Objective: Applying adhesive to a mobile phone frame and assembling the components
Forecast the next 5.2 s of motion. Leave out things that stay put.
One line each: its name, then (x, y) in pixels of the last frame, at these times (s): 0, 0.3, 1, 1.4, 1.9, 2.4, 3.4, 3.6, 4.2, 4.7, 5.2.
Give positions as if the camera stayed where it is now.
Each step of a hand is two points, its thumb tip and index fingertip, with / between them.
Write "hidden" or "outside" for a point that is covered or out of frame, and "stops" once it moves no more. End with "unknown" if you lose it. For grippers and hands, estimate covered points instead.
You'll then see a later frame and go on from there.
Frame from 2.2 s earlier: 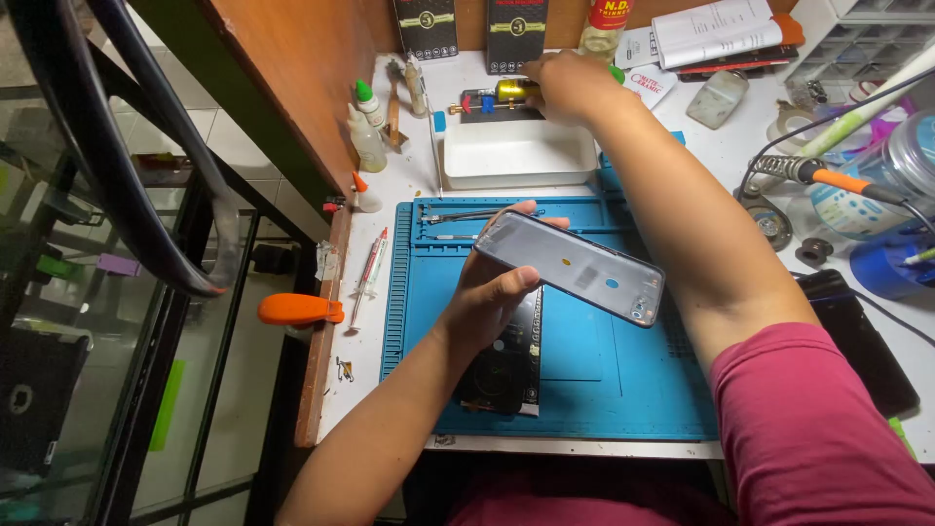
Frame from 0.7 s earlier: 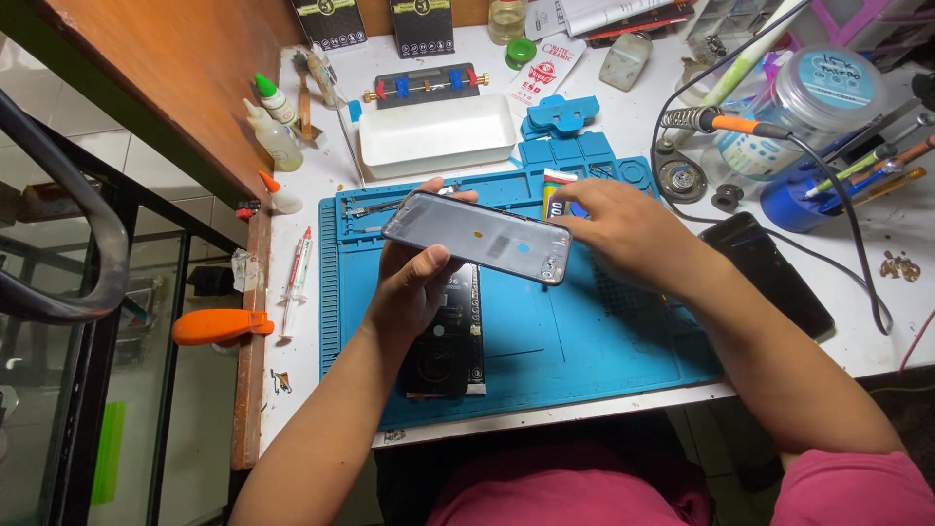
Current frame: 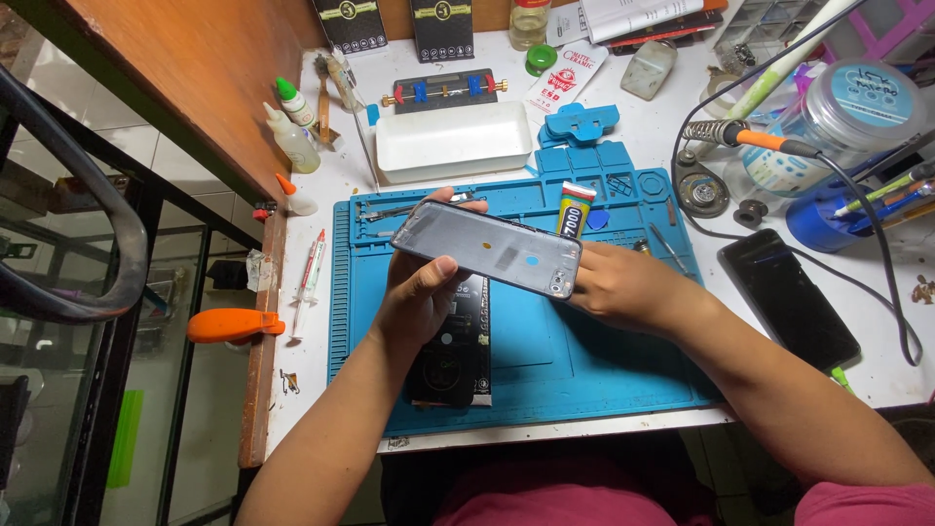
right hand: (558, 284)/(560, 289) (559, 290)/(564, 290) (561, 284)/(555, 279) (564, 284)/(563, 277) (567, 278)/(565, 274) (570, 277)/(561, 272) (575, 284)/(558, 273) (573, 285)/(558, 272) (573, 287)/(552, 276) stops

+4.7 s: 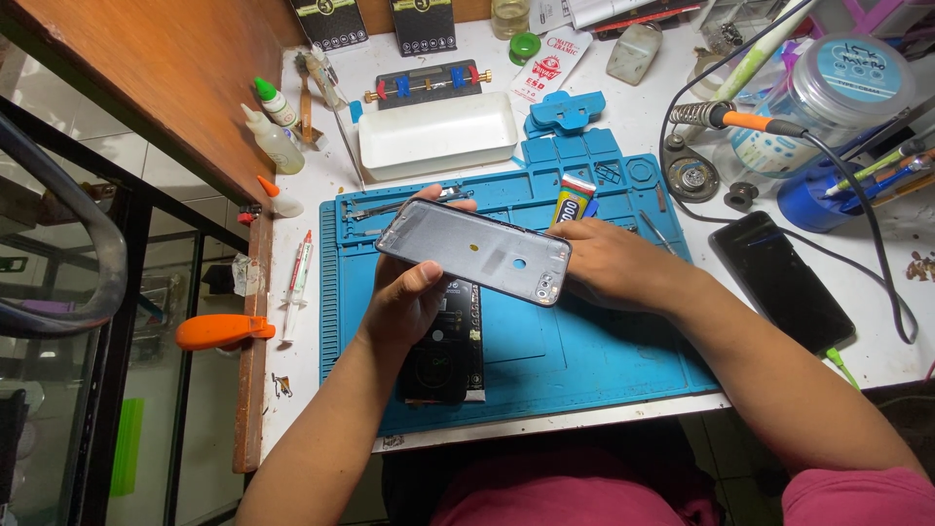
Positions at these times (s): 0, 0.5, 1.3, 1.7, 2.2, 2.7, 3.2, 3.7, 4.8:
yellow T-7000 glue tube: (570, 210) (570, 209) (570, 208) (570, 209) (569, 209) (570, 208) (561, 222) (634, 180) (695, 166)
right hand: (564, 276)/(542, 263) (566, 278)/(540, 268) (565, 279)/(539, 265) (566, 276)/(538, 264) (564, 276)/(537, 272) (566, 278)/(537, 269) (583, 232)/(558, 220) (647, 203)/(652, 154) (678, 191)/(687, 136)

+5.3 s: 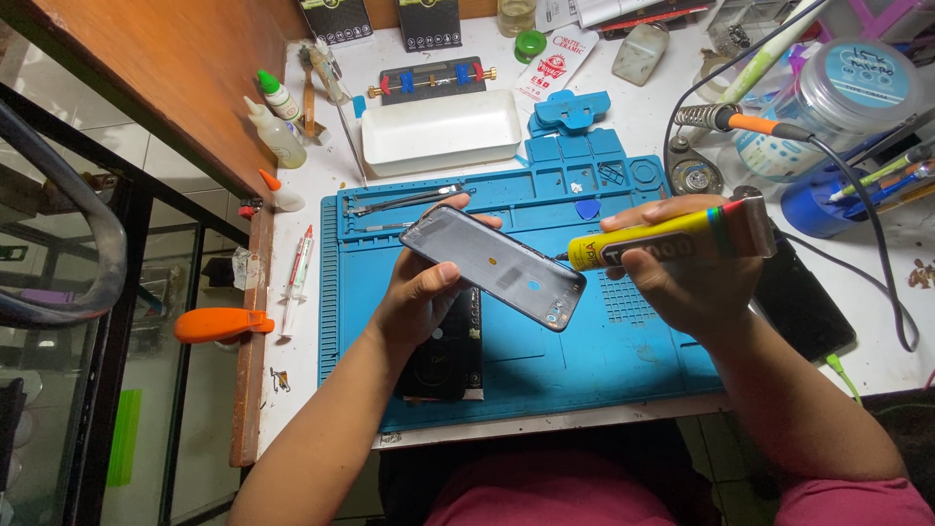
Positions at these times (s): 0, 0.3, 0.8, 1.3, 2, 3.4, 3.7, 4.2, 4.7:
grey phone back cover: (492, 266) (494, 267) (494, 268) (495, 268) (494, 267) (489, 283) (484, 294) (484, 300) (490, 304)
yellow T-7000 glue tube: (665, 241) (659, 243) (655, 244) (655, 245) (660, 238) (634, 274) (601, 288) (587, 298) (578, 307)
left hand: (451, 269)/(465, 203) (451, 269)/(466, 203) (451, 270)/(466, 203) (451, 270)/(467, 204) (451, 271)/(466, 204) (442, 273)/(475, 207) (434, 272)/(481, 208) (438, 271)/(487, 212) (449, 278)/(494, 223)
right hand: (629, 253)/(653, 218) (623, 254)/(647, 221) (617, 253)/(642, 222) (615, 252)/(645, 223) (625, 251)/(650, 215) (622, 266)/(575, 271) (601, 289)/(536, 302) (578, 304)/(523, 317) (565, 314)/(526, 325)

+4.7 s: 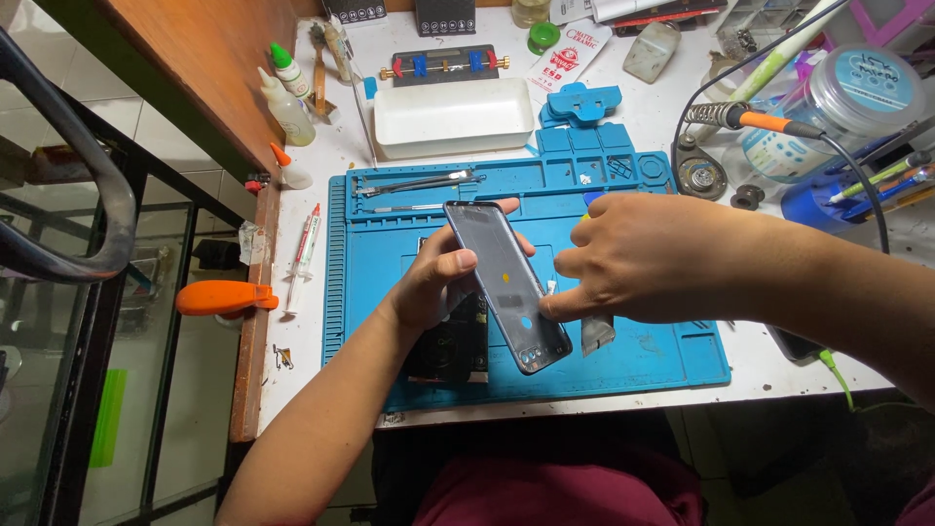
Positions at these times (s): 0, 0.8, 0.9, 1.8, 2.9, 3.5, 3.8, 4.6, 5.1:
yellow T-7000 glue tube: (596, 292) (589, 302) (587, 302) (585, 309) (661, 236) (592, 236) (587, 238) (582, 239) (587, 232)
right hand: (582, 300)/(543, 308) (578, 307)/(535, 314) (579, 306)/(533, 314) (574, 310)/(540, 319) (618, 283)/(618, 225) (559, 273)/(566, 230) (552, 269)/(563, 228) (546, 275)/(556, 234) (553, 264)/(559, 229)

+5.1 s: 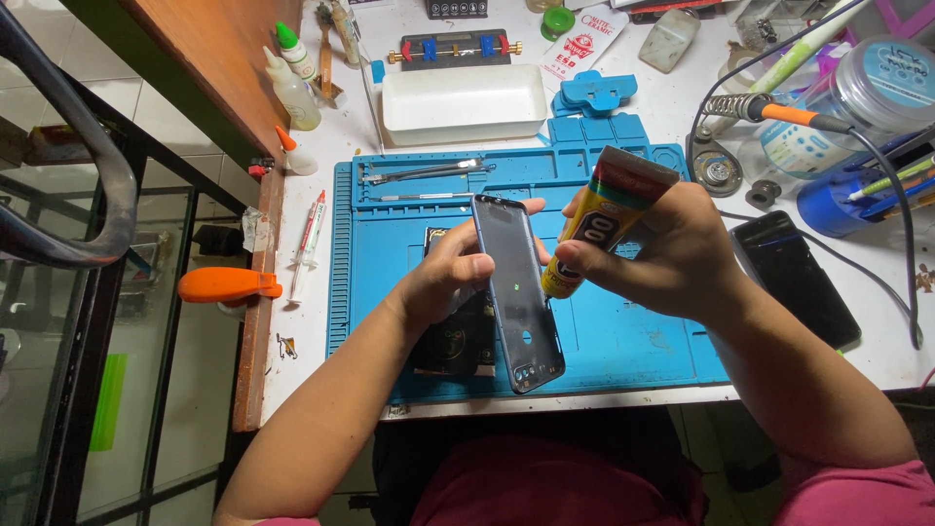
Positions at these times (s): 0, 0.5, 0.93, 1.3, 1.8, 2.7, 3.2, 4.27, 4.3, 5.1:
grey phone back cover: (519, 294) (519, 294) (518, 298) (514, 302) (505, 304) (505, 316) (501, 316) (521, 307) stops
yellow T-7000 glue tube: (602, 224) (601, 217) (634, 211) (647, 201) (650, 213) (656, 213) (662, 216) (654, 253) (653, 253) (642, 258)
left hand: (489, 258)/(539, 205) (490, 261)/(539, 205) (479, 279)/(537, 197) (472, 285)/(537, 200) (462, 288)/(537, 199) (459, 297)/(548, 218) (457, 298)/(547, 218) (482, 276)/(548, 222) stops
right hand: (566, 256)/(573, 220) (565, 245)/(571, 224) (613, 209)/(606, 193) (635, 203)/(628, 183) (640, 224)/(631, 193) (657, 224)/(646, 191) (673, 226)/(653, 195) (621, 273)/(634, 238) (619, 273)/(632, 239) (602, 277)/(610, 246)

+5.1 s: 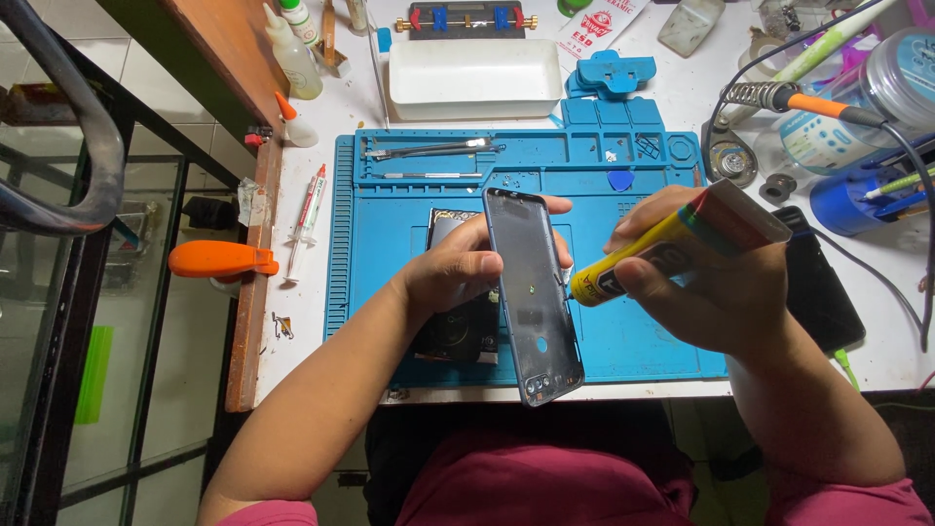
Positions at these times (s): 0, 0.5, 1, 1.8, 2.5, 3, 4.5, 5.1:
grey phone back cover: (533, 295) (534, 296) (534, 296) (535, 297) (531, 285) (516, 261) stops
yellow T-7000 glue tube: (669, 248) (666, 249) (683, 258) (657, 268) (715, 181) (644, 181) (613, 195) (610, 192)
left hand: (496, 261)/(565, 209) (497, 263)/(566, 209) (500, 264)/(567, 211) (501, 265)/(568, 213) (492, 257)/(557, 189) (466, 250)/(528, 155) stops
right hand: (625, 267)/(634, 234) (618, 272)/(630, 238) (633, 282)/(641, 241) (606, 295)/(620, 260) (705, 157)/(696, 158) (644, 169)/(660, 153) (610, 181)/(623, 166) (605, 182)/(620, 160)

